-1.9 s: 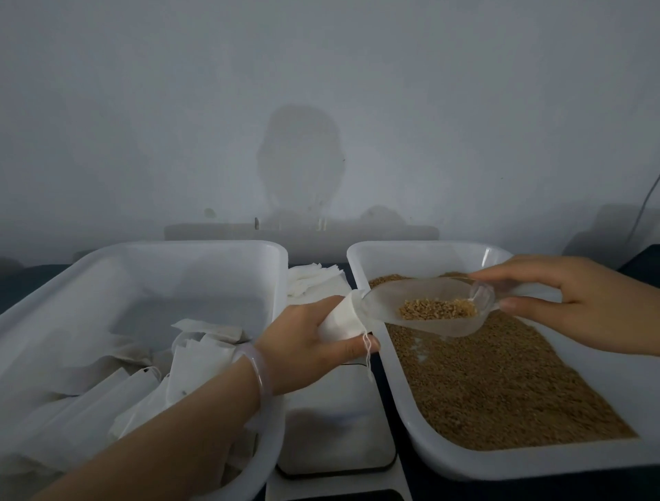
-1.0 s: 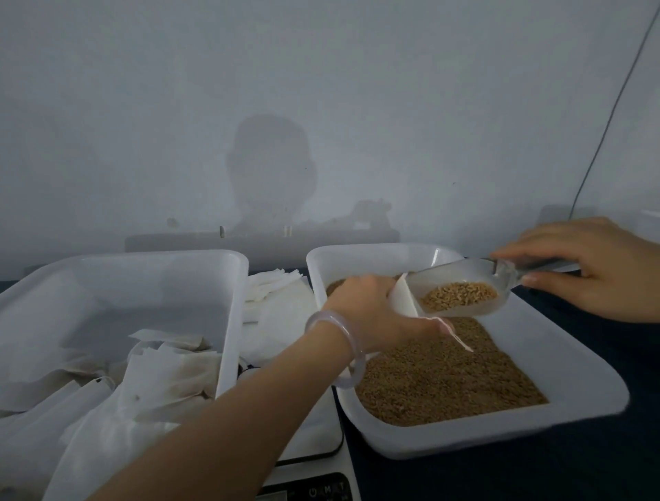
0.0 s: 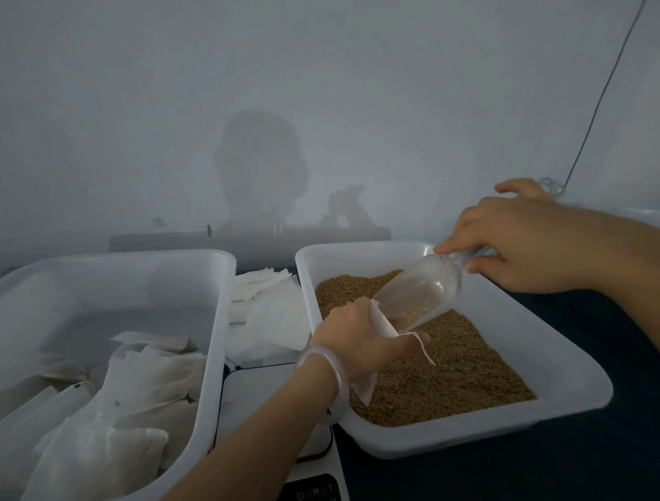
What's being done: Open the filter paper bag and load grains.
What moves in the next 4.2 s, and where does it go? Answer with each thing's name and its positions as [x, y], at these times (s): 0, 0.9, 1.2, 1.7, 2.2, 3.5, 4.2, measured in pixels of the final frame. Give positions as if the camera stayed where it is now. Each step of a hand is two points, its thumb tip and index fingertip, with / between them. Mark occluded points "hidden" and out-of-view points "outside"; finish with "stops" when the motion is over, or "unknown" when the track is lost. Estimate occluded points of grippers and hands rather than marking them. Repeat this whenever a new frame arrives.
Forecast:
clear plastic scoop: [433, 281] [416, 369] [443, 329] [442, 280] [436, 273] [435, 275] [430, 276]
white drawstring filter paper bag: [378, 331] [370, 321] [366, 317] [376, 321] [375, 321] [374, 318] [370, 312]
left hand: [429, 336]/[385, 322] [410, 310]/[370, 305] [407, 310]/[371, 318] [414, 328]/[376, 315] [408, 323]/[371, 306] [408, 320]/[370, 306] [395, 311]/[366, 307]
right hand: [457, 249]/[420, 240] [435, 367]/[413, 350] [468, 327]/[448, 311] [479, 266]/[451, 250] [481, 255]/[452, 240] [475, 258]/[450, 244] [468, 280]/[448, 261]

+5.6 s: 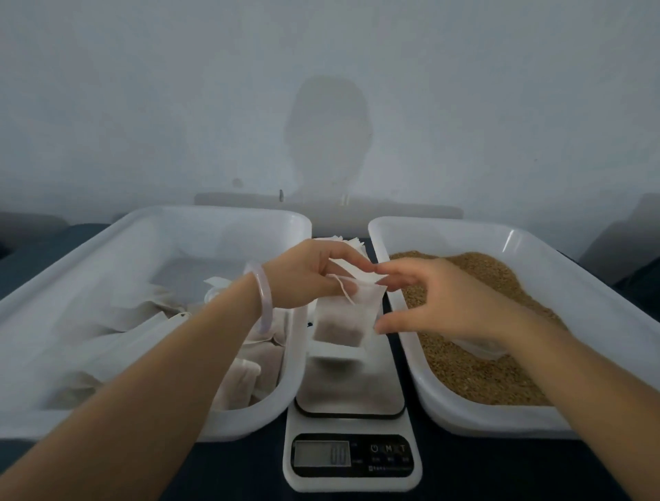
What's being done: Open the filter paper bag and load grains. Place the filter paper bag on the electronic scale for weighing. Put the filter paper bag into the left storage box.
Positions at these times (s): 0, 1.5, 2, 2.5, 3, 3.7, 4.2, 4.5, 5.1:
clear plastic scoop: [485, 347] [485, 347] [485, 347] [485, 347] [485, 347] [489, 335] [500, 296] [490, 311] [502, 340]
white drawstring filter paper bag: [345, 313] [349, 331] [349, 330] [349, 332] [359, 315] [349, 258] [345, 253] [347, 254] [353, 259]
left hand: [348, 288]/[369, 273] [357, 324]/[363, 301] [347, 331]/[368, 301] [353, 319]/[359, 297] [377, 340]/[384, 267] [364, 297]/[367, 276] [363, 309]/[355, 272] [359, 305]/[357, 271] [366, 306]/[361, 273]
right hand: [369, 330]/[362, 272] [357, 337]/[353, 298] [357, 329]/[359, 280] [354, 337]/[360, 311] [365, 302]/[359, 298] [514, 348]/[505, 316] [522, 325]/[537, 315] [523, 330]/[513, 316] [541, 338]/[519, 318]

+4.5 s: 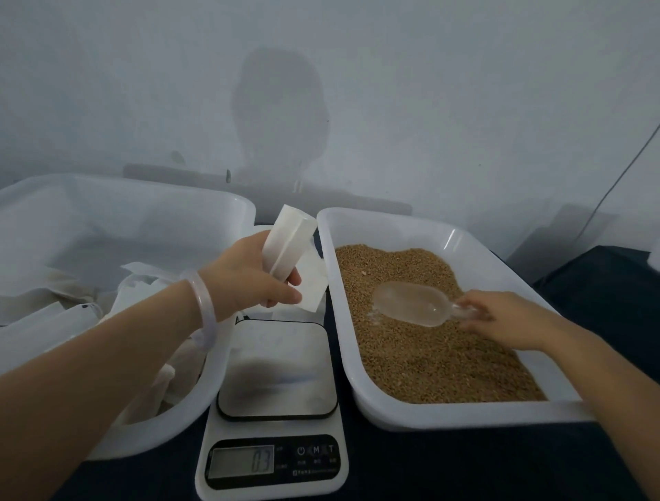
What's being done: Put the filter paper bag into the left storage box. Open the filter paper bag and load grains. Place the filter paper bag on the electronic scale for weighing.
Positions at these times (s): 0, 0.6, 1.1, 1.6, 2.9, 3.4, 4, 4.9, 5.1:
clear plastic scoop: [428, 307] [437, 335] [435, 338] [492, 303] [501, 257] [457, 324] [458, 392] stops
white drawstring filter paper bag: [287, 244] [293, 249] [348, 237] [419, 285] [417, 290] [404, 275] [389, 269] [278, 338] [274, 341]
left hand: [297, 299]/[296, 263] [304, 300]/[301, 265] [364, 290]/[360, 256] [399, 309]/[399, 286] [400, 312]/[399, 281] [412, 307]/[399, 281] [405, 314]/[401, 263] [290, 332]/[299, 287] [283, 328]/[293, 292]
right hand: [455, 325]/[448, 311] [471, 334]/[452, 314] [464, 332]/[446, 311] [523, 312]/[509, 289] [546, 248]/[524, 231] [481, 325]/[470, 313] [389, 274]/[361, 229] [267, 304]/[283, 310] [266, 305]/[280, 307]

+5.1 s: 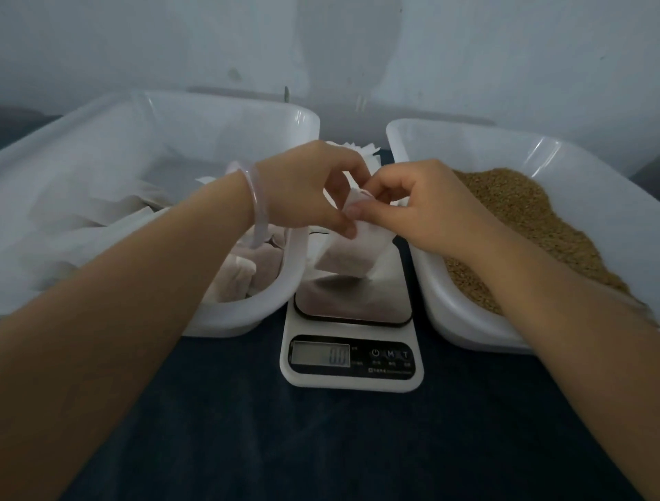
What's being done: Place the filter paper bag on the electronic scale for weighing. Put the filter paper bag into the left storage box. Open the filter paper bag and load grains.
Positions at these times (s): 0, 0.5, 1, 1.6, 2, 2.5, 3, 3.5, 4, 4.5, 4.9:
white drawstring filter paper bag: [356, 240] [350, 243] [350, 244] [349, 242] [353, 213] [239, 130] [197, 157] [156, 184] stops
white drawstring filter paper bag: hidden hidden hidden hidden hidden [338, 167] [338, 167] [338, 167] [338, 167] [303, 133] hidden
left hand: [358, 236]/[370, 198] [363, 248]/[367, 201] [362, 248]/[367, 202] [362, 237]/[368, 205] [348, 187]/[325, 178] [215, 131]/[220, 133] [128, 188]/[126, 178] [354, 173]/[349, 177] [330, 152]/[333, 142] [331, 134]/[333, 124] [401, 120]/[360, 108]
right hand: [343, 210]/[356, 214] [340, 223]/[352, 204] [343, 223]/[351, 200] [347, 237]/[359, 212] [360, 180]/[378, 180] [370, 177]/[373, 185] [370, 174]/[369, 176] [382, 173]/[377, 168] [346, 193]/[350, 192] [354, 182]/[356, 183] [400, 121]/[376, 138]

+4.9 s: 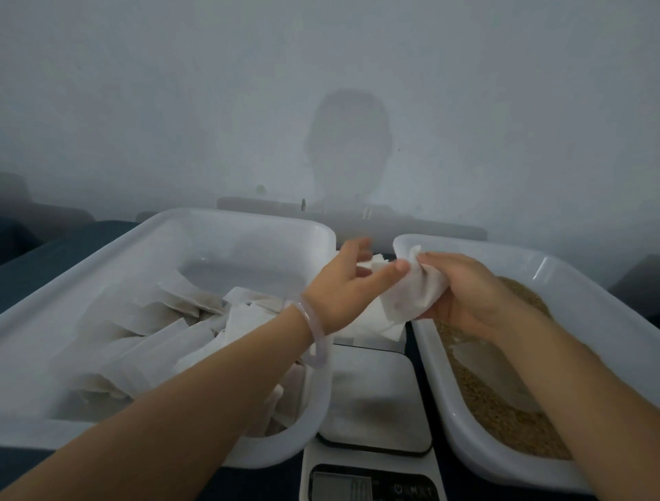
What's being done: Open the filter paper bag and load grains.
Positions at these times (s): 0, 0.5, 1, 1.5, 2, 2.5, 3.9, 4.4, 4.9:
clear plastic scoop: [500, 374] [500, 374] [500, 374] [500, 374] [500, 374] [500, 374] [500, 374] [526, 380] [513, 361]
white drawstring filter paper bag: [412, 290] [427, 261] [429, 267] hidden [443, 282] [490, 265] [488, 280] hidden [526, 287]
left hand: [412, 262]/[374, 240] [379, 278]/[360, 248] [370, 263]/[376, 256] [411, 307]/[395, 272] [381, 319]/[391, 279] [377, 293]/[384, 271] [403, 315]/[401, 274] [437, 332]/[387, 284] [430, 331]/[386, 291]
right hand: [409, 255]/[389, 267] [398, 274]/[397, 260] [364, 307]/[374, 277] [411, 262]/[397, 277] [393, 290]/[380, 300] [394, 296]/[383, 298] [404, 314]/[408, 318] [552, 401]/[538, 369] [537, 396]/[537, 367]

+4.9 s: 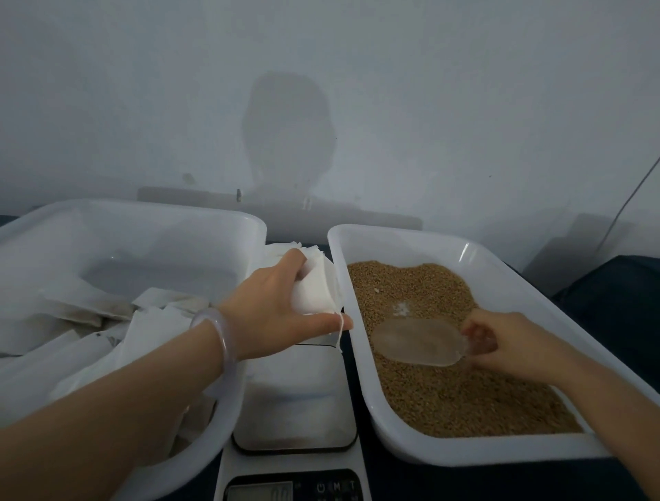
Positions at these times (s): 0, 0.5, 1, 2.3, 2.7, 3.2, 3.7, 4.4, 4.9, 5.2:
clear plastic scoop: [435, 343] [455, 398] [446, 372] [476, 356] [515, 312] [530, 289] [535, 310] [507, 312] [509, 305] [505, 301]
white drawstring filter paper bag: [317, 287] [315, 287] [355, 261] [431, 319] [432, 321] [434, 315] [444, 332] [439, 339] [444, 338] [435, 336]
left hand: [350, 323]/[309, 284] [351, 320]/[308, 286] [415, 308]/[360, 264] [470, 353]/[424, 313] [467, 353]/[415, 319] [475, 350]/[419, 314] [481, 368]/[428, 323] [477, 368]/[424, 314] [483, 366]/[431, 320] [474, 355]/[426, 317]
right hand: [457, 374]/[457, 347] [483, 420]/[473, 394] [479, 390]/[465, 359] [492, 370]/[481, 346] [573, 341]/[545, 309] [610, 304]/[561, 261] [597, 316]/[552, 280] [547, 318]/[509, 283] [533, 303]/[515, 277] [542, 298]/[503, 268]

